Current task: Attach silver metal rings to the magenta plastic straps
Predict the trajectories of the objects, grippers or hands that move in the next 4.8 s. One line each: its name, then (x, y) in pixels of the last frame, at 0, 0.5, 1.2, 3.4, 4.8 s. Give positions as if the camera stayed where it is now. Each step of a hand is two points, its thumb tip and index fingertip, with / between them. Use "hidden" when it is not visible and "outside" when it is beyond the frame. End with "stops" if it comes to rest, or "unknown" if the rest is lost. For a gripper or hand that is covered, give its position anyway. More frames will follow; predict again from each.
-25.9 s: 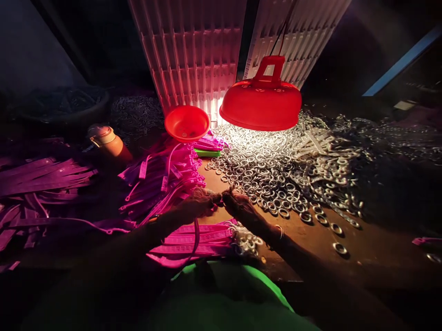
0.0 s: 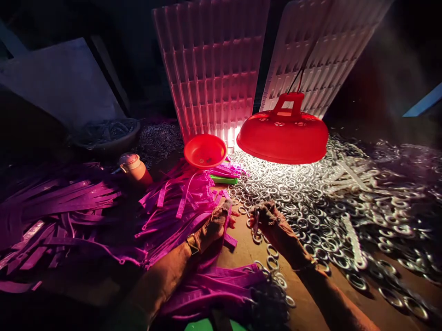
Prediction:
magenta plastic strap: (226, 223) (247, 221) (239, 248) (235, 291) (229, 274)
silver metal ring: (257, 216) (267, 217) (268, 233) (256, 280) hidden
left hand: (232, 202)/(235, 212) (256, 216)/(245, 221) unknown
right hand: (259, 208)/(257, 210) (266, 215)/(267, 217) (268, 227)/(264, 232) (243, 305)/(244, 308) (210, 286)/(200, 274)

